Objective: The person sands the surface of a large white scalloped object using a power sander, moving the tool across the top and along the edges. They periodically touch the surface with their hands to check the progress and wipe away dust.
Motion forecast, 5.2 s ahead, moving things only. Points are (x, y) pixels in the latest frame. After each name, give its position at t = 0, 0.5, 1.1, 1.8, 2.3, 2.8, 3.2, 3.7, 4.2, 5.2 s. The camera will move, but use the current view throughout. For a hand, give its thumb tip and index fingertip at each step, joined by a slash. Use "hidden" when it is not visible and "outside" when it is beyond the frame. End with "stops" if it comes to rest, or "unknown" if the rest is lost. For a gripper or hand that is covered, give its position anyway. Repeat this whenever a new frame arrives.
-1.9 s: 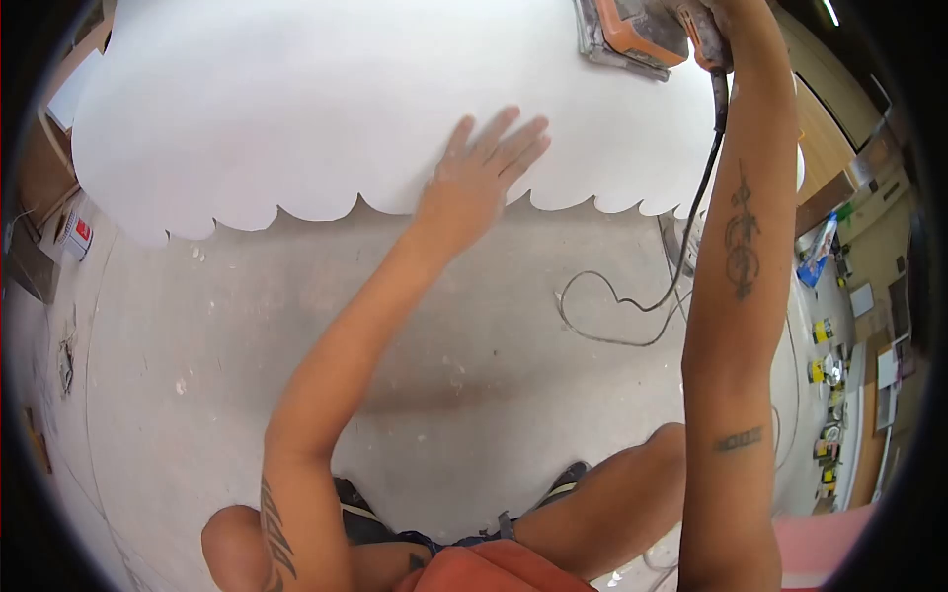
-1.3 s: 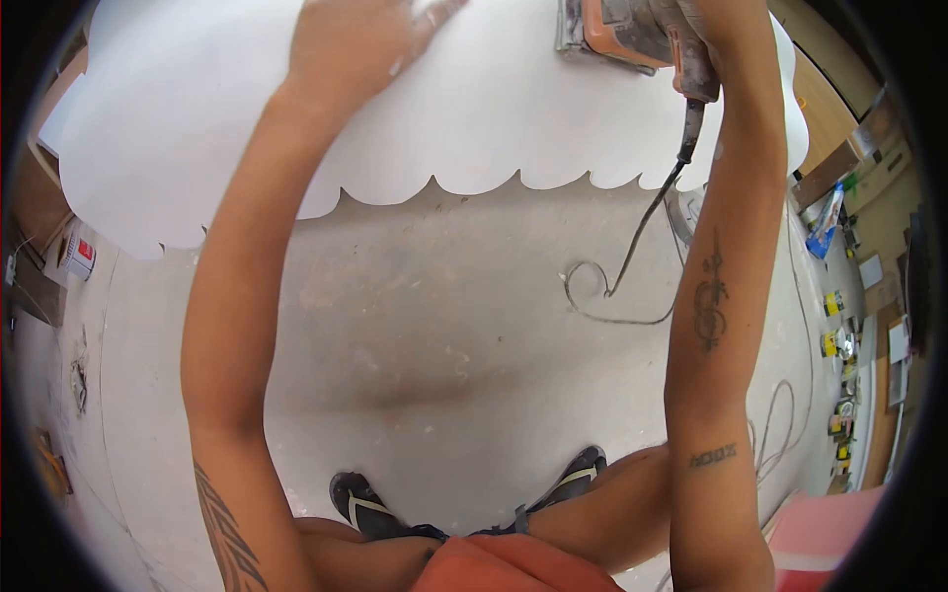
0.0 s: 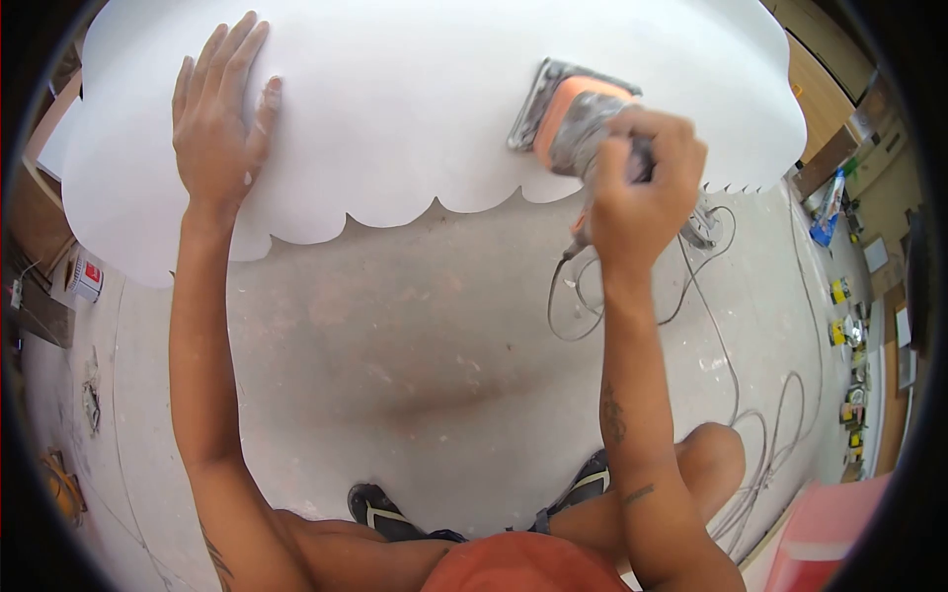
orange and gray corded power sander: (581, 124) (577, 66) outside outside (190, 17) outside outside (189, 1) (180, 4) (192, 4)
left hand: (265, 74)/(268, 23) (319, 67)/(310, 7) (118, 123)/(101, 110) (129, 95)/(116, 77) (114, 85)/(103, 71) (98, 97)/(104, 70) (95, 99)/(92, 84) (96, 106)/(103, 83) (105, 88)/(104, 84) (102, 91)/(106, 84)
right hand: (618, 140)/(617, 127) (638, 29)/(629, 18) outside outside outside outside outside unknown

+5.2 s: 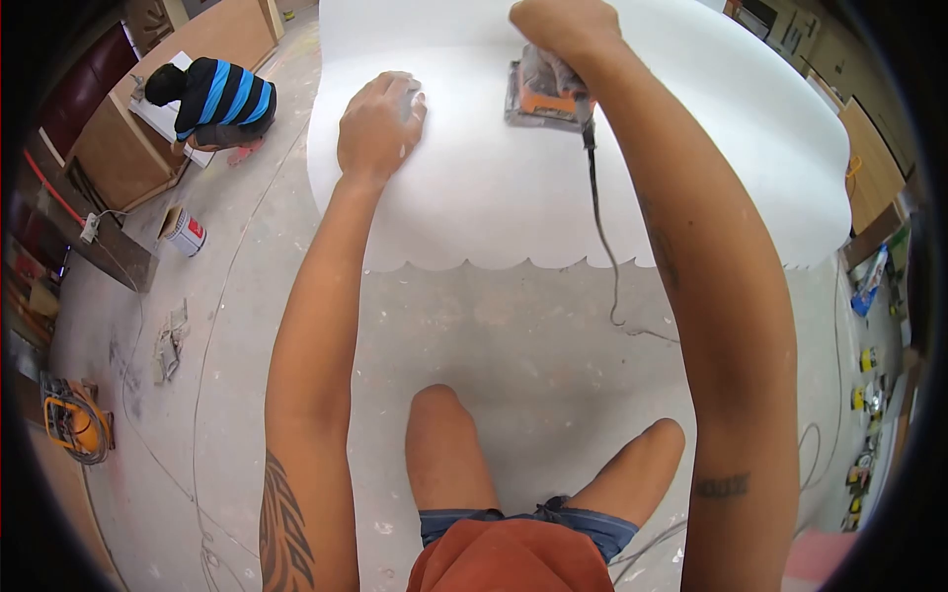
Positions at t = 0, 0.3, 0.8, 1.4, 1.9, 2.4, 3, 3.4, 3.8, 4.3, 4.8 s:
orange and gray corded power sander: (548, 86) (606, 91) (586, 92) (578, 117) (558, 79) (547, 86) (486, 100) (483, 103) (482, 83) (481, 79) (467, 93)
left hand: (419, 96)/(413, 87) (414, 101)/(415, 86) (442, 119)/(445, 99) (601, 128)/(570, 69) (485, 101)/(476, 69) (406, 107)/(391, 78) (387, 94)/(391, 77) stops
right hand: (532, 21)/(534, 25) (597, 15)/(606, 26) (569, 20)/(585, 27) (550, 38)/(562, 31) (541, 45)/(560, 7) (539, 57)/(548, 15) (479, 70)/(491, 24) (480, 71)/(491, 24) (463, 48)/(473, 4) (458, 45)/(482, 14) (442, 54)/(469, 28)

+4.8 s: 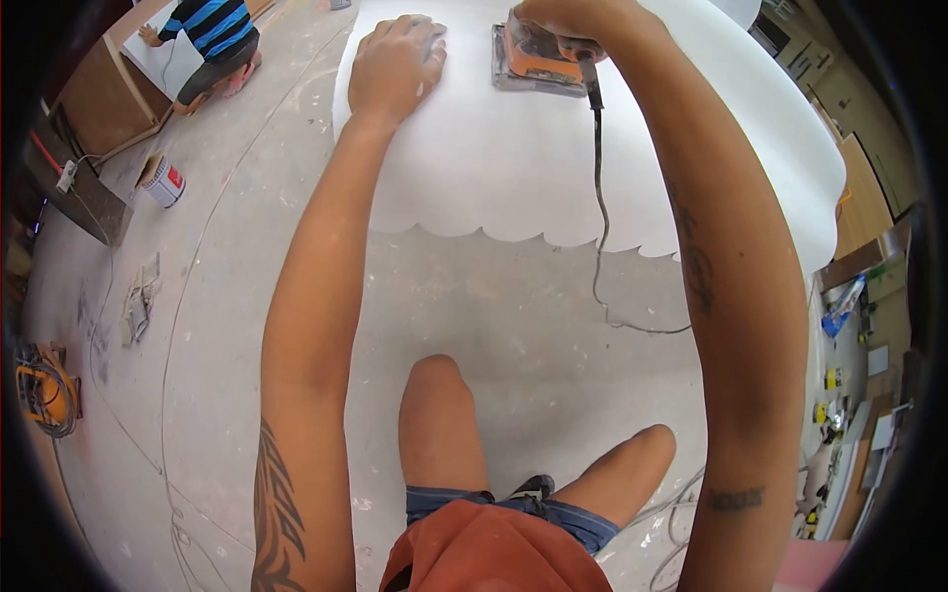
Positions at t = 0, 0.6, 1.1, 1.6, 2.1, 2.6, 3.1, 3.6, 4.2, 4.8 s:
orange and gray corded power sander: (542, 56) (540, 35) (555, 42) (550, 44) (535, 47) (529, 32) (519, 29) (505, 25) (605, 54) (630, 70)
left hand: (439, 42)/(440, 29) (437, 41)/(438, 30) (434, 39)/(434, 32) (437, 45)/(440, 34) (429, 38)/(427, 17) (423, 37)/(423, 16) (422, 39)/(423, 15) (422, 40)/(426, 17) (441, 29)/outside (482, 35)/(468, 3)
right hand: (533, 11)/outside outside outside outside outside outside outside outside (612, 10)/outside (645, 29)/(634, 15)

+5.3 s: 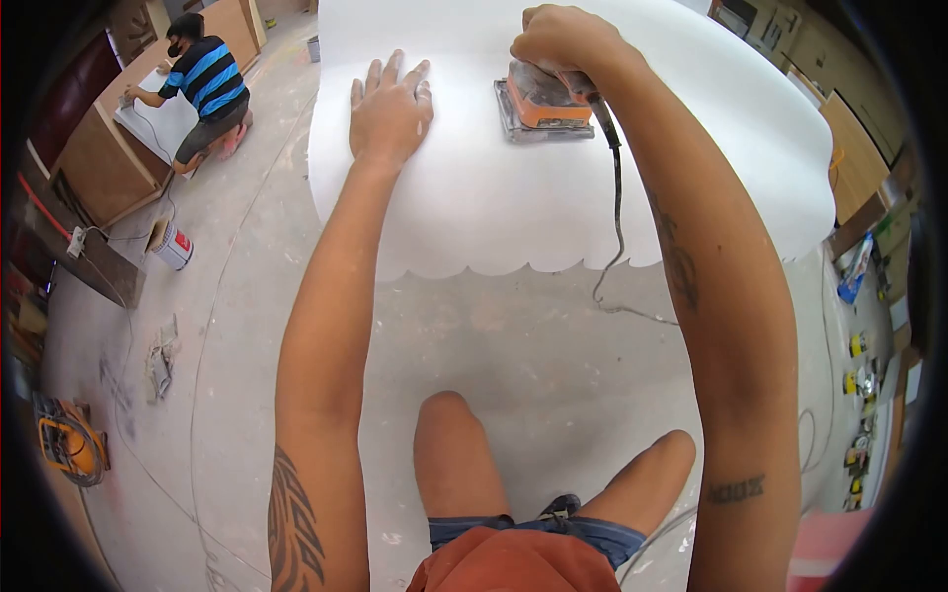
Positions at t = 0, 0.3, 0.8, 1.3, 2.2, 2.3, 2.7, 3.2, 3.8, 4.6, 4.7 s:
orange and gray corded power sander: (545, 98) (523, 86) (516, 97) (553, 91) (608, 96) (613, 112) (608, 95) (596, 92) (523, 101) (453, 145) (428, 137)
left hand: (424, 86)/(421, 62) (414, 86)/(416, 66) (413, 88)/(416, 70) (424, 88)/(427, 68) (505, 142)/(512, 99) (512, 164)/(527, 121) (517, 112)/(499, 74) (471, 100)/(462, 88) (464, 145)/(445, 106) (461, 118)/(421, 74) (438, 111)/(397, 68)
right hand: (543, 51)/(533, 41) (517, 37)/(509, 30) (500, 46)/(500, 42) (549, 44)/(547, 41) (616, 51)/(613, 40) (617, 64)/(612, 53) (610, 54)/(603, 45) (592, 51)/(589, 47) (518, 47)/(521, 42) (552, 99)/(555, 71) (624, 112)/(633, 87)

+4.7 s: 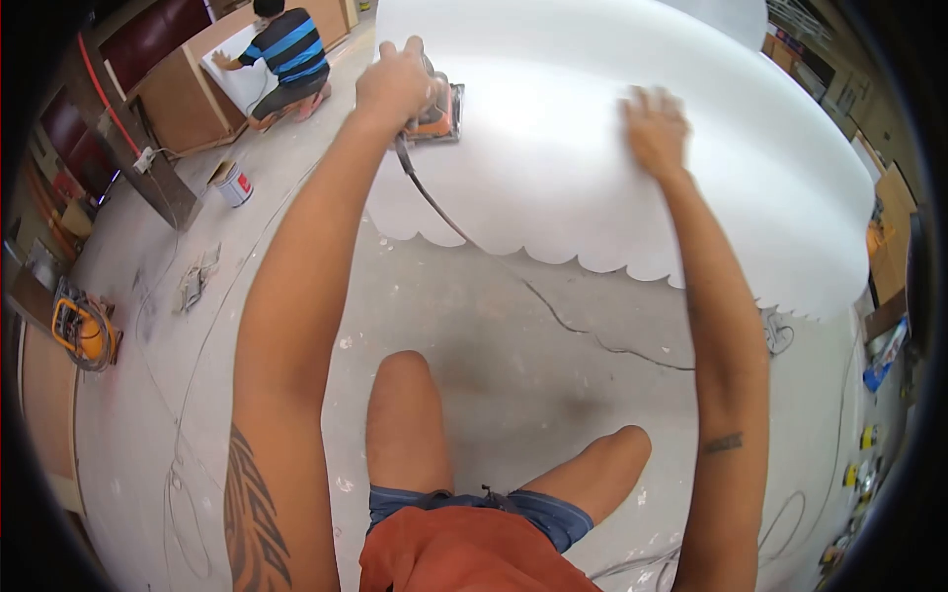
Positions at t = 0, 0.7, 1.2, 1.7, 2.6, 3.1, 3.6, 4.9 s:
orange and gray corded power sander: (428, 104) (364, 89) (365, 76) (343, 98) (353, 76) (357, 87) (373, 86) (374, 102)
left hand: (435, 83)/(411, 50) (362, 59)/(354, 44) (352, 55)/(360, 48) (338, 70)/(333, 55) (346, 47)/(340, 50) (352, 72)/(345, 62) (367, 56)/(364, 49) (377, 77)/(362, 56)
right hand: (622, 106)/(637, 86) (689, 131)/(702, 118) (684, 137)/(693, 126) stops

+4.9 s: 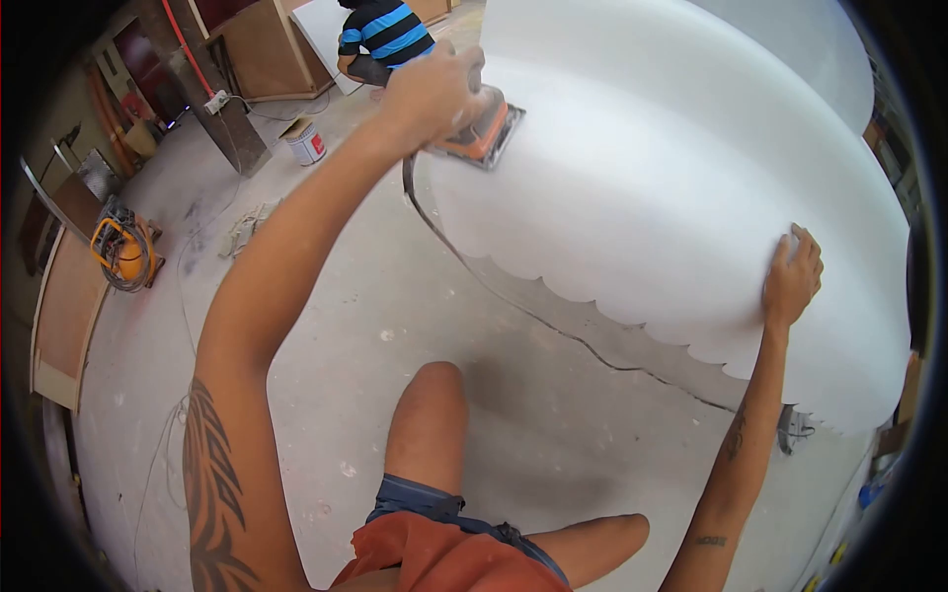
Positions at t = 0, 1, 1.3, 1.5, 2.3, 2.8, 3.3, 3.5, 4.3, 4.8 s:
orange and gray corded power sander: (474, 121) (495, 81) (471, 96) (483, 88) (470, 71) (438, 130) (478, 76) (460, 95) (461, 76) (455, 85)
left hand: (483, 93)/(468, 63) (490, 47)/(487, 47) (468, 64)/(463, 63) (478, 55)/(477, 57) (480, 37)/(474, 27) (435, 108)/(420, 88) (476, 41)/(480, 39) (455, 62)/(455, 58) (472, 44)/(461, 33) (462, 53)/(450, 45)

